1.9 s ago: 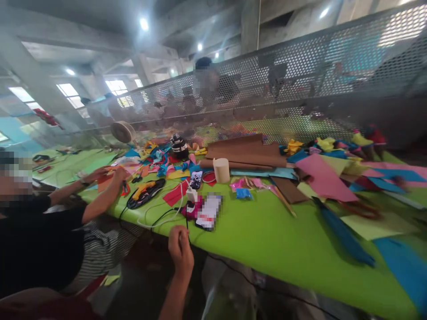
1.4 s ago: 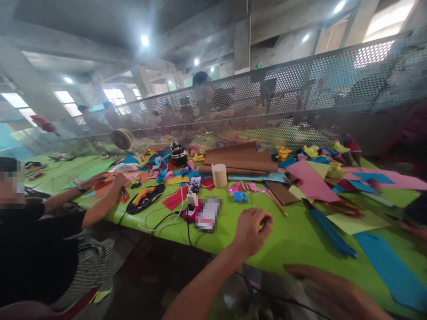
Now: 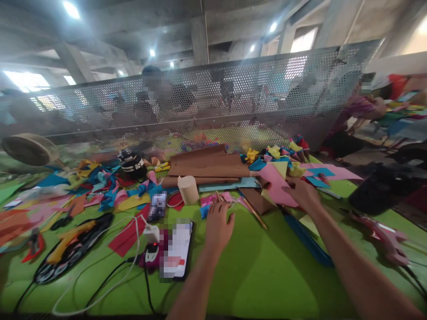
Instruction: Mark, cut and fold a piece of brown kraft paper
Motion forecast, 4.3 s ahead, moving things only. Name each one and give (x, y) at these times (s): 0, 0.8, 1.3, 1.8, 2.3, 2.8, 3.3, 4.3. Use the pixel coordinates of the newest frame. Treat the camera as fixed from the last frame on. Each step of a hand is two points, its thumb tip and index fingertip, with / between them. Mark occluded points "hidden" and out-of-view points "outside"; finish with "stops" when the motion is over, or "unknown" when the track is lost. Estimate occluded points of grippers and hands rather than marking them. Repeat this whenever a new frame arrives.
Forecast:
pink paper sheet: (278, 184) (244, 206) (253, 202) (255, 203) (260, 207) stops
pale yellow paper sheet: (267, 195) (252, 236) (239, 220) (231, 208) (240, 229) (244, 248) (244, 256) (271, 195)
left hand: (230, 214)/(233, 207) (233, 208)/(238, 216) (234, 209)/(233, 206) (226, 204)/(227, 205) (232, 250)/(222, 228) (229, 276)/(208, 231) (231, 275)/(239, 271) (267, 207)/(279, 201)
right hand: (281, 186)/(282, 181) (256, 210)/(252, 203) (268, 202)/(265, 201) (259, 212)/(255, 196) (274, 228)/(252, 217) (264, 241)/(242, 240) (262, 239)/(241, 233) (357, 292)/(346, 265)

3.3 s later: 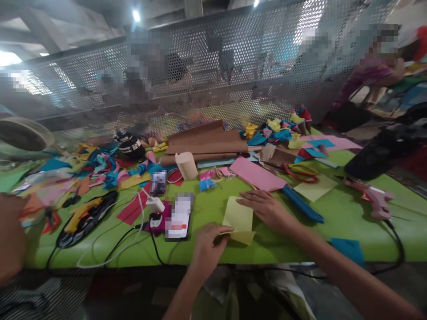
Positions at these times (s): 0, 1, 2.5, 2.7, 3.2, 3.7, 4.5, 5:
small folded brown paper: (284, 156) (284, 156) hidden (282, 156) (293, 147) (304, 126) (253, 182) (253, 185)
pale yellow paper sheet: (238, 220) (266, 165) (291, 106) (259, 133) (262, 142) stops
left hand: (227, 235)/(234, 231) (261, 176)/(274, 170) (265, 121)/(279, 110) (262, 146)/(273, 139) (252, 160)/(260, 151) (267, 153)/(266, 144) (246, 187)/(248, 189) (241, 186)/(246, 193)
right hand: (256, 206)/(236, 202) (336, 243)/(330, 222) unknown

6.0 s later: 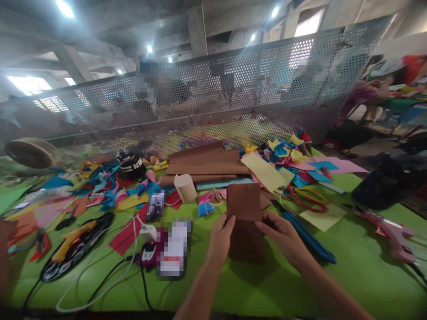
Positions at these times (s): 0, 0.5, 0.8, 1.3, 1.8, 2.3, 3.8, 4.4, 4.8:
large brown kraft paper sheet: (265, 199) (265, 199) (265, 199) (254, 196) (260, 192) (257, 203) (255, 253) (269, 272) (261, 273)
small folded brown paper: (245, 221) (247, 222) (238, 216) (219, 208) (218, 207) (215, 199) (257, 159) (253, 159) (253, 159)
left hand: (238, 215)/(240, 218) (242, 216)/(243, 213) (232, 212)/(231, 210) (213, 206)/(211, 206) (212, 206)/(210, 206) (211, 200)/(207, 198) (262, 175)/(266, 161) (266, 303)/(264, 266) (270, 304)/(266, 268)
right hand: (255, 221)/(260, 228) (257, 219)/(264, 229) (249, 228)/(253, 234) (265, 206)/(261, 199) (272, 192)/(273, 195) (266, 209)/(268, 210) (293, 292)/(290, 304) (296, 265)/(278, 249) (259, 214)/(250, 206)

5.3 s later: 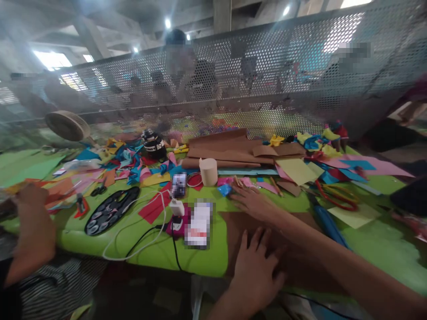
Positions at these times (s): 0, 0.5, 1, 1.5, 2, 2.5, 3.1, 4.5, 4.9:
large brown kraft paper sheet: (280, 249) (274, 243) (276, 243) (268, 239) (270, 242) (274, 241) (277, 241) (272, 232) (281, 252)
yellow pencil: (283, 190) (283, 190) (283, 190) (283, 190) (283, 190) (283, 190) (310, 186) outside (386, 301)
small bag of blue beads: (225, 189) (232, 177) stops
left hand: (290, 276)/(286, 247) (276, 266)/(278, 241) (279, 264)/(281, 240) (281, 265)/(282, 240) (282, 266)/(282, 240) (287, 267)/(282, 242) (284, 264)/(282, 239) (270, 249)/(277, 234) (285, 267)/(281, 243)
right hand: (237, 203)/(230, 196) (296, 217)/(281, 208) (332, 216)/(314, 204) (314, 265)/(309, 233) (322, 277)/(308, 249) (290, 194)/(283, 193) (310, 202)/(305, 196) outside (324, 278)/(310, 266)

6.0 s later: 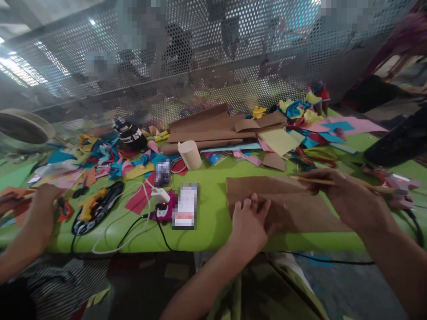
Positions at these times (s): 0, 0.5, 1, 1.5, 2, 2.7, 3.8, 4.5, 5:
yellow pencil: (334, 184) (290, 185) (258, 180) (254, 182) (255, 183) (254, 184) (250, 190) (250, 188) (266, 215)
left hand: (278, 223)/(267, 201) (249, 223)/(247, 205) (248, 228)/(244, 206) (247, 230)/(238, 205) (244, 227)/(237, 205) (240, 223)/(236, 207) (239, 222)/(235, 208) (235, 221)/(235, 208) (232, 219)/(236, 206)
right hand: (325, 171)/(304, 176) (279, 178)/(271, 181) (246, 178)/(247, 182) (238, 179)/(245, 183) (240, 179)/(246, 183) (240, 181)/(245, 186) (238, 190)/(239, 192) (237, 187)/(241, 190) (248, 217)/(255, 223)

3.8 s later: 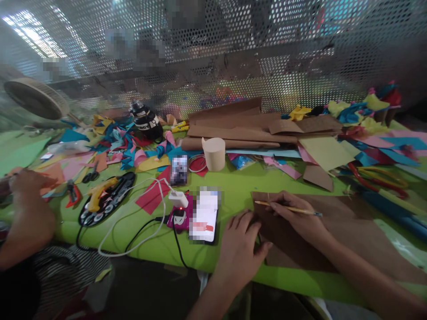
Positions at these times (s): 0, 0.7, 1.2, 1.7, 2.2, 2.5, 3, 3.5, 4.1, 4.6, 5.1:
large brown kraft paper sheet: (320, 233) (322, 234) (324, 233) (325, 234) (325, 233) (323, 232) (324, 232) (320, 229) (317, 230) (310, 228) (306, 231)
yellow pencil: (288, 208) (294, 208) (315, 248) (311, 252) (319, 255) (327, 259) (332, 260) (359, 247) (416, 222) outside (359, 201)
left hand: (268, 243)/(264, 224) (262, 240)/(263, 224) (259, 238)/(265, 223) (259, 235)/(265, 223) (258, 235)/(264, 222) (258, 235)/(264, 222) (256, 233)/(262, 221) (255, 233)/(262, 221) (252, 236)/(269, 218) (262, 231)/(266, 219) (263, 233)/(265, 220)
right hand: (270, 204)/(270, 207) (275, 203)/(276, 206) (289, 245)/(291, 250) (282, 248)/(287, 255) (289, 252)/(295, 262) (298, 256)/(306, 269) (305, 257)/(313, 269) (335, 238)/(327, 239) (390, 203)/(384, 207) outside (332, 191)/(328, 194)

